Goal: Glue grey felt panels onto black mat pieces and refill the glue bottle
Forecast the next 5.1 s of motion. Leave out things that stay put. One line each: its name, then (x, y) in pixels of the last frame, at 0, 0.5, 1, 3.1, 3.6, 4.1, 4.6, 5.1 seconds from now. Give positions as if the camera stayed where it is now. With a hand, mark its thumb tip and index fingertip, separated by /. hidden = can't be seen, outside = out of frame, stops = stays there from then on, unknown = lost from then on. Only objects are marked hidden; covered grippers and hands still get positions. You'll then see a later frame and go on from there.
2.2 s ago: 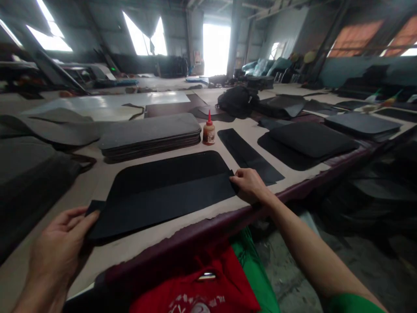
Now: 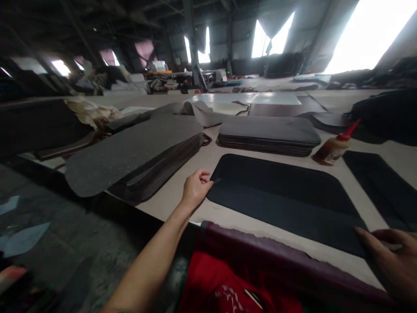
glue bottle with red nozzle: (333, 149) (333, 149) (333, 149) (333, 149) (319, 156) (300, 165) (276, 176) (238, 187)

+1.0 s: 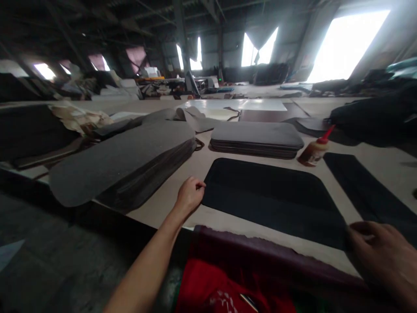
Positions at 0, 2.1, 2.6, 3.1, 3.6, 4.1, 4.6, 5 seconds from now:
black fabric strip: (267, 209) (258, 211) stops
glue bottle with red nozzle: (315, 150) (315, 150) (302, 157) (285, 166) (262, 178) (227, 190) (220, 187) (221, 186)

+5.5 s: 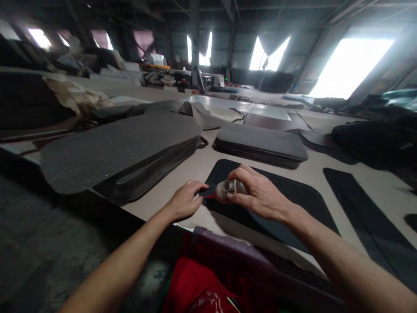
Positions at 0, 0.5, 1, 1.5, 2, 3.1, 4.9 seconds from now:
glue bottle with red nozzle: (227, 190) (231, 190) (239, 192) (283, 205) (357, 237) outside hidden
right hand: (230, 194)/(230, 185) (235, 193)/(234, 185) (241, 194)/(240, 185) (287, 205)/(282, 195) (367, 239)/(357, 225) outside unknown

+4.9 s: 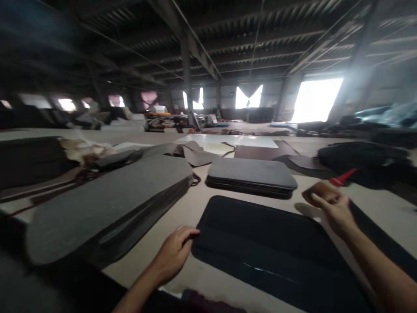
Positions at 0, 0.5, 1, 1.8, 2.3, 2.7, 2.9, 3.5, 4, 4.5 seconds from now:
grey felt panel: (117, 198) (117, 198) (114, 192) (135, 240) (163, 234) (241, 211) (255, 227) (253, 235) (254, 237) (267, 248)
left hand: (190, 240)/(200, 235) (172, 241)/(176, 238) (113, 212)/(117, 212) (34, 273)/(31, 264) unknown

